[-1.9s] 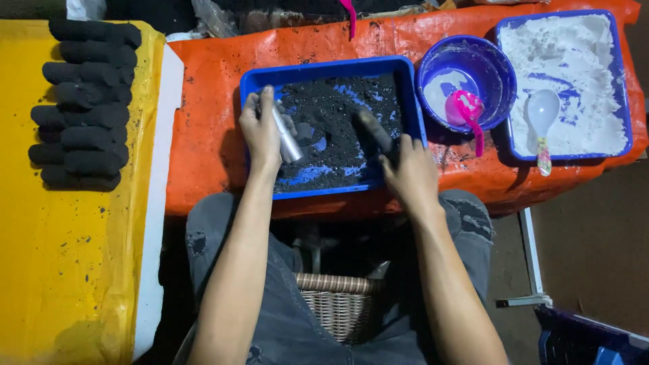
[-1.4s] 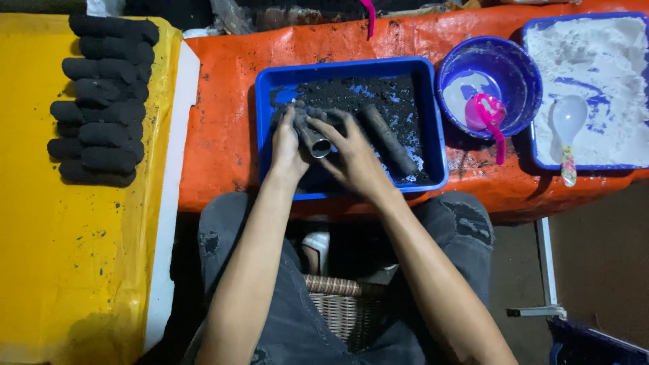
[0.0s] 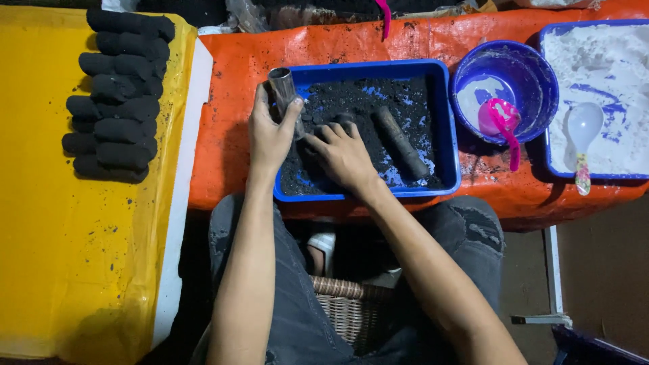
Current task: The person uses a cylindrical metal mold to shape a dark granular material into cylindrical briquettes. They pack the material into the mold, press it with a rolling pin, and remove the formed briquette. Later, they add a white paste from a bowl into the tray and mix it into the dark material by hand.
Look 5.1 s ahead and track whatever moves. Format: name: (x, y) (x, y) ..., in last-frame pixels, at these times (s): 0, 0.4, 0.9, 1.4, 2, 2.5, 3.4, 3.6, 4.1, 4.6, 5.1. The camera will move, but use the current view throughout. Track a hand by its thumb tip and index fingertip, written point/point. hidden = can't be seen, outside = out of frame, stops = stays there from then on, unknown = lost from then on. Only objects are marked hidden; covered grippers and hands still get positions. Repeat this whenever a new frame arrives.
metal tube mold: (287, 101) (293, 99) (314, 104) (330, 111) (338, 119) (356, 135) (337, 124) (334, 120) (334, 117) (318, 108) (318, 109)
dark granular material: (343, 120) (354, 127) (359, 124) (367, 133) (363, 131) (379, 128) (362, 116) (353, 140) (358, 130) (350, 131) (352, 143)
left hand: (300, 100)/(279, 81) (308, 103)/(292, 85) (329, 116)/(311, 91) (343, 124)/(331, 104) (351, 135)/(339, 115) (364, 148)/(357, 122) (349, 137)/(340, 112) (348, 133)/(337, 107) (348, 133)/(337, 107) (334, 119)/(322, 95) (332, 120)/(320, 96)
right hand: (315, 156)/(307, 140) (359, 104)/(358, 104) (369, 105)/(361, 117) (357, 102)/(353, 125) (369, 116)/(368, 136) (382, 115)/(381, 119) (345, 170)/(354, 123) (351, 187)/(348, 157) (321, 187)/(324, 169) (302, 180)/(311, 169) (327, 195)/(330, 190)

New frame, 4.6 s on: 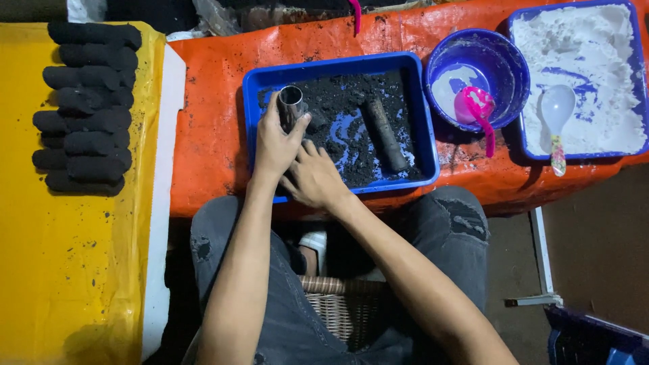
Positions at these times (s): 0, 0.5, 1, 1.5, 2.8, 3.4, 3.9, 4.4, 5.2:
metal tube mold: (291, 105) (291, 106) (297, 107) (298, 107) (345, 129) (343, 128) (340, 128) (341, 128) (335, 124)
dark granular material: (328, 127) (329, 138) (329, 132) (333, 122) (350, 99) (351, 101) (326, 102) (325, 103) (332, 99)
left hand: (308, 116)/(294, 92) (306, 117)/(292, 93) (313, 119)/(302, 99) (311, 117)/(297, 95) (338, 152)/(337, 115) (349, 140)/(343, 117) (348, 143)/(338, 131) stops
right hand: (282, 179)/(291, 168) (307, 193)/(310, 187) (311, 177)/(336, 158) (271, 194)/(280, 189) (360, 72)/(352, 71) (365, 105)/(365, 104) (316, 180)/(326, 160) (280, 197)/(284, 180) (334, 163)/(341, 172)

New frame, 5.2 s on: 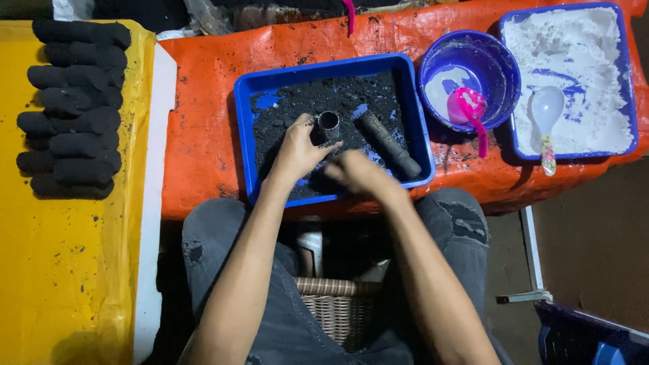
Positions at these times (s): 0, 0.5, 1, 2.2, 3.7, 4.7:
metal tube mold: (328, 127) (336, 131) (326, 132) (334, 133) (339, 134) (330, 135)
dark granular material: (324, 101) (352, 105) (325, 106) (314, 106) (315, 103) (327, 102)
left hand: (338, 145)/(328, 130) (333, 150)/(331, 136) (323, 149)/(327, 137) (344, 142)/(327, 130) (347, 147)/(328, 133) (340, 142)/(330, 146)
right hand: (327, 165)/(334, 174) (371, 65)/(362, 103) (336, 98)/(326, 101) (256, 165)/(255, 150) (259, 182)/(260, 170) (347, 126)/(339, 107)

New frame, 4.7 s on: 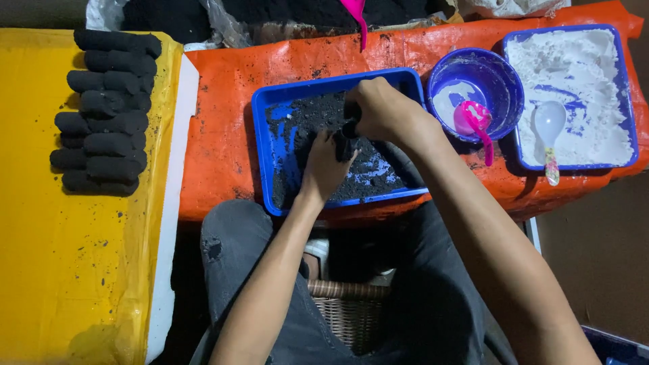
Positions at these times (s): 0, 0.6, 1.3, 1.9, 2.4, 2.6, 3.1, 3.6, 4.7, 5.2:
dark granular material: (345, 109) (340, 111) (337, 112) (336, 111) (338, 110) (338, 109) (389, 124) (355, 114) (333, 110) (333, 110)
left hand: (354, 147)/(345, 151) (357, 151)/(347, 140) (360, 151)/(344, 143) (359, 149)/(341, 145) (359, 151)/(341, 145) (356, 151)/(340, 146) (355, 151)/(346, 145) (350, 153)/(350, 142) (339, 154)/(343, 145) (334, 155)/(338, 148)
right hand: (363, 132)/(356, 115) (370, 116)/(364, 109) (296, 206)/(298, 192) (285, 212)/(290, 202) (289, 205)/(296, 201) (301, 203)/(308, 202) (408, 90)/(402, 126) (366, 80)/(366, 106) (361, 156)/(356, 139) (368, 158)/(352, 144)

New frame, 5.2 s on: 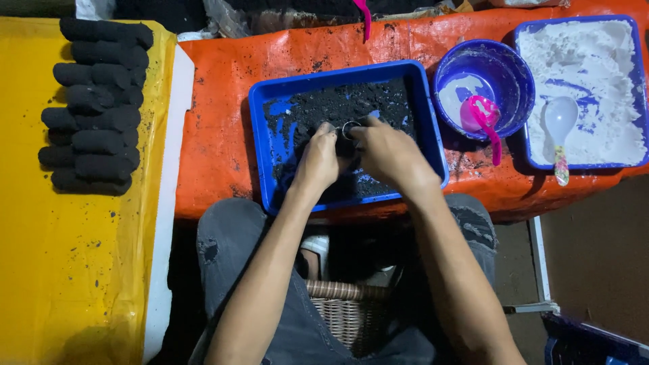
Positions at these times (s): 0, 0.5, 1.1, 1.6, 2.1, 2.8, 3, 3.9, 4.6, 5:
dark rolling pin: (413, 153) (413, 153) (413, 153) (390, 144) (411, 115) (426, 131) stops
dark granular material: (330, 105) (330, 105) (330, 105) (330, 105) (330, 105) (330, 105) (330, 105) (332, 106) (339, 106) (416, 115)
left hand: (335, 154)/(339, 146) (355, 153)/(344, 145) (354, 151)/(345, 143) (352, 150)/(345, 142) (354, 151)/(346, 142) (357, 151)/(345, 142) (357, 152)/(347, 144) (359, 149)/(345, 143) (360, 151)/(350, 143) (363, 151)/(355, 142)
right hand: (370, 157)/(353, 142) (354, 124)/(372, 81) (365, 162)/(351, 143) (398, 169)/(404, 144) (402, 139)/(410, 110) (369, 189)/(360, 169) (372, 179)/(392, 164) (289, 208)/(294, 206) (375, 158)/(379, 168) (441, 80)/(427, 105)

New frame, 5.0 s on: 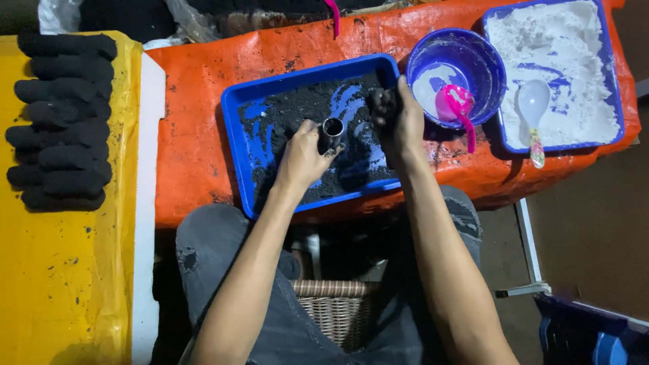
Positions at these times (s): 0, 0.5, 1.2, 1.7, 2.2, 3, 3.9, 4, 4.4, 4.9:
dark granular material: (381, 107) (336, 109) (316, 111) (297, 107) stops
left hand: (336, 147)/(328, 138) (319, 150)/(324, 141) (319, 151)/(322, 131) (322, 155)/(321, 140) (324, 151)/(324, 139) (319, 149)/(325, 142) (328, 153)/(324, 144) stops
right hand: (402, 71)/(391, 97) (343, 71)/(344, 92) (320, 111)/(318, 112) (339, 148)/(333, 135) (354, 150)/(331, 137) (348, 144)/(324, 126) (345, 152)/(327, 142) (344, 153)/(327, 142) (342, 153)/(329, 141) (347, 151)/(330, 128)

